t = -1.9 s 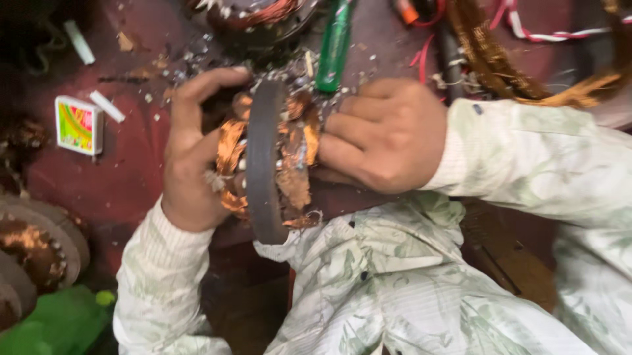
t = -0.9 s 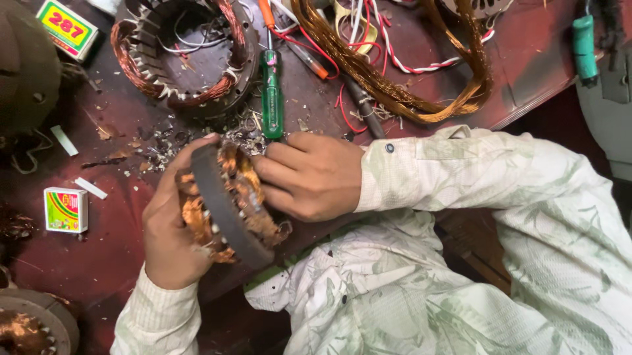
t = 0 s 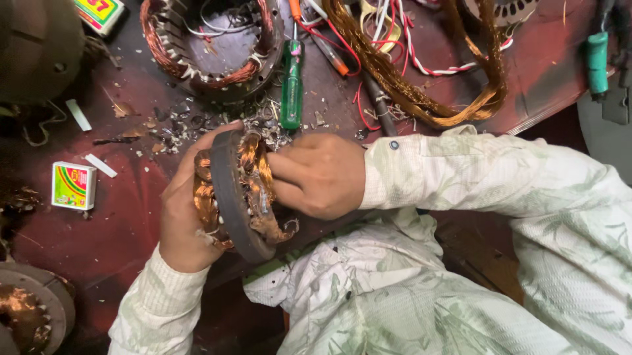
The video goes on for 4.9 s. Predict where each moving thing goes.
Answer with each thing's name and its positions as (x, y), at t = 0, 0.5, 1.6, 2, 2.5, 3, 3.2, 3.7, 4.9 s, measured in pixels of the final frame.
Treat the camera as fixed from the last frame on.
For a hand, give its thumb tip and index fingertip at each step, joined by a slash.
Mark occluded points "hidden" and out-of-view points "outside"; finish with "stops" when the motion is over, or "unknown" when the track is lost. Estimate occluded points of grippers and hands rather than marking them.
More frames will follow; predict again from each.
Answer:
dark ring motor stator with copper windings: (239, 195) (245, 191) (249, 202) (246, 204) (244, 201) (252, 198) (252, 197) (253, 197) (279, 168)
left hand: (260, 197)/(246, 152) (253, 195)/(244, 155) (252, 196)/(248, 166) (262, 194)/(231, 145) (247, 205)/(235, 167) (256, 197)/(247, 166) (255, 198)/(241, 159) (243, 187)/(231, 154) (280, 216)/(247, 191)
right hand: (292, 196)/(279, 179) (291, 189)/(284, 170) (288, 193)/(274, 181) (287, 191)/(274, 181) (301, 188)/(269, 169) (287, 201)/(265, 176) (288, 196)/(268, 176) (288, 194)/(271, 173) (335, 189)/(326, 156)

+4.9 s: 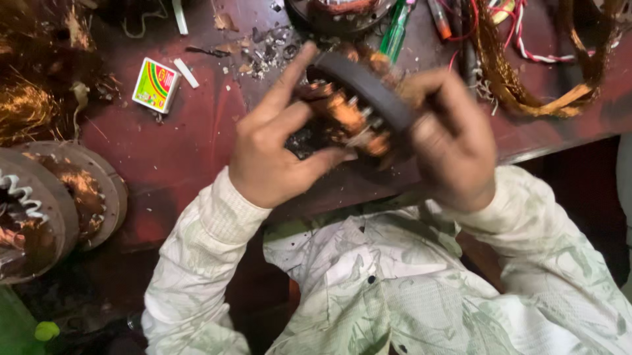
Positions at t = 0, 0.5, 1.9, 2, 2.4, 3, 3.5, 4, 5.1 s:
dark ring motor stator with copper windings: (359, 101) (354, 116) (376, 133) (374, 131) (375, 131) (375, 129) (378, 126) (378, 130) (359, 117)
left hand: (340, 153)/(319, 117) (374, 162)/(338, 59) (395, 175)/(373, 105) (395, 168)/(370, 101) (394, 165)/(368, 102) (399, 161)/(375, 107) (396, 158)/(390, 114) (395, 161)/(392, 118) (366, 154)/(354, 93)
right hand: (420, 126)/(407, 101) (402, 60)/(387, 77) (362, 150)/(363, 125) (359, 147)/(361, 123) (358, 143)/(358, 119) (363, 156)/(360, 131) (362, 151)/(361, 132) (357, 155)/(360, 130) (370, 148)/(386, 131)

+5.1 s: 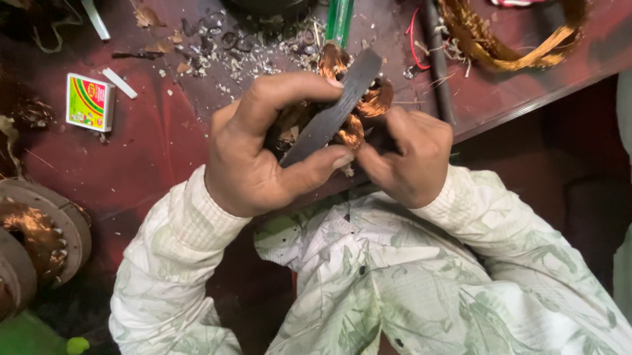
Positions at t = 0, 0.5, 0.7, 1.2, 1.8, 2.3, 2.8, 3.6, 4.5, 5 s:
dark ring motor stator with copper windings: (334, 110) (322, 103) (329, 103) (325, 101) (333, 103) (337, 99) (332, 100) (322, 93) (318, 89) (330, 90)
left hand: (342, 158)/(318, 91) (332, 132)/(301, 79) (339, 131)/(309, 81) (335, 129)/(306, 80) (345, 129)/(320, 82) (352, 131)/(330, 85) (348, 128)/(322, 85) (340, 120)/(310, 79) (330, 113)/(298, 72) (340, 124)/(310, 80)
right hand: (354, 138)/(370, 118) (343, 138)/(369, 127) (349, 136)/(366, 120) (347, 139)/(369, 119) (338, 131)/(347, 98) (337, 120)/(346, 94) (343, 128)/(355, 100) (338, 125)/(353, 100) (334, 120)/(347, 85) (332, 128)/(347, 114)

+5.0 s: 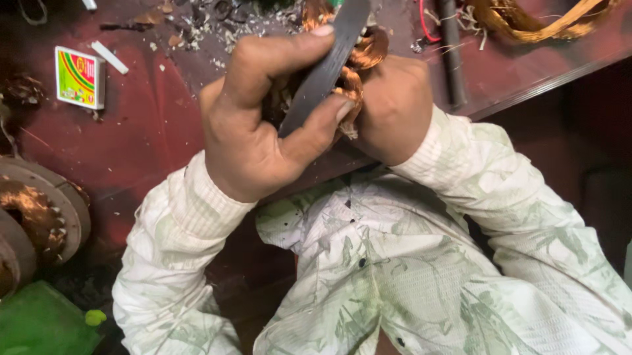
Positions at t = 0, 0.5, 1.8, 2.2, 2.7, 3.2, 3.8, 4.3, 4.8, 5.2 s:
dark ring motor stator with copper windings: (328, 65) (322, 67) (325, 70) (311, 63) (296, 116) (286, 111) (292, 117) (297, 130) (292, 108) (294, 114)
left hand: (338, 105)/(301, 53) (333, 104)/(299, 49) (337, 107)/(304, 58) (325, 123)/(298, 44) (296, 151)/(297, 30) (298, 148)/(280, 44) (304, 149)/(315, 59) (313, 166)/(327, 78) (314, 141)/(299, 44) (320, 137)/(303, 50)
right hand: (333, 108)/(350, 92) (325, 101)/(334, 91) (332, 102)/(335, 80) (386, 88)/(405, 46) (339, 202)/(342, 158) (367, 158)/(366, 140) (334, 110)/(348, 98) (340, 144)/(331, 124) (360, 108)/(363, 74) (341, 153)/(315, 135)

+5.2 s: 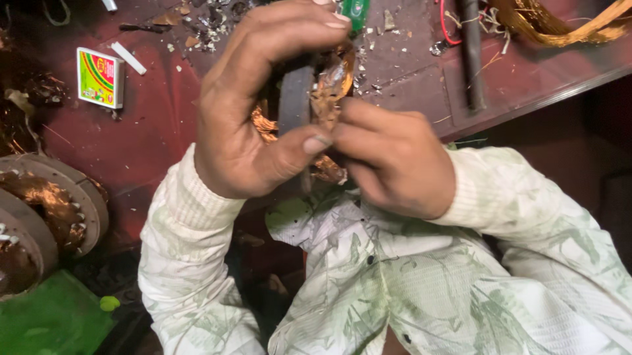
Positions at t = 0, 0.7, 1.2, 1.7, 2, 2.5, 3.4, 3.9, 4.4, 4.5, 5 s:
dark ring motor stator with copper windings: (302, 108) (348, 66) (330, 67) (319, 69) (326, 68) (333, 68) (322, 70) (325, 68) (322, 81) (325, 76) (327, 95)
left hand: (329, 133)/(314, 42) (345, 181)/(335, 162) (343, 121)/(331, 92) (308, 190)/(286, 147) (271, 164)/(263, 162) (316, 196)/(315, 193) (297, 191)/(276, 191) (321, 200)/(318, 185) (296, 202)/(299, 183) (299, 202)/(304, 184) (364, 192)/(295, 152)
right hand: (348, 150)/(322, 131) (407, 89)/(401, 19) (384, 111)/(377, 28) (376, 114)/(382, 31) (379, 106)/(383, 24) (384, 107)/(388, 19) (378, 93)/(390, 13) (378, 107)/(386, 26) (374, 127)/(386, 39) (374, 121)/(384, 36) (370, 155)/(382, 71)

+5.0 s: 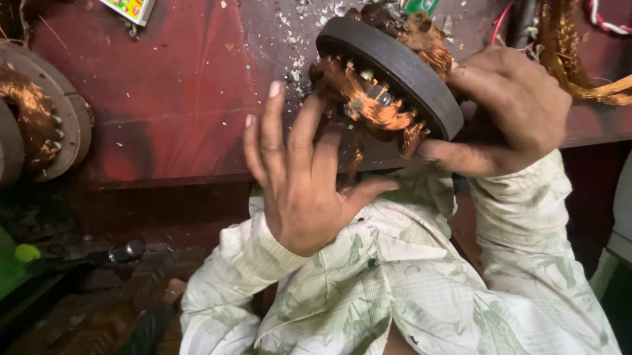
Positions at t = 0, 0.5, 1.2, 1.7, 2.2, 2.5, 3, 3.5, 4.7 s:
dark ring motor stator with copper windings: (388, 81) (394, 88) (409, 83) (385, 91) (375, 90) (398, 92) (369, 84) (435, 85) (469, 70)
left hand: (393, 185)/(330, 131) (368, 199)/(342, 192) (313, 178)/(294, 183) (287, 116)/(282, 89) (365, 76)/(397, 3) (390, 65)/outside (388, 53)/outside (330, 51)/outside unknown
right hand: (416, 149)/(454, 71) (417, 152)/(455, 75) (481, 160)/(486, 71) (421, 181)/(444, 104) (500, 90)/(507, 66) (417, 66)/(434, 20) (415, 75)/(406, 18) (432, 78)/(430, 36) (435, 63)/(442, 40)

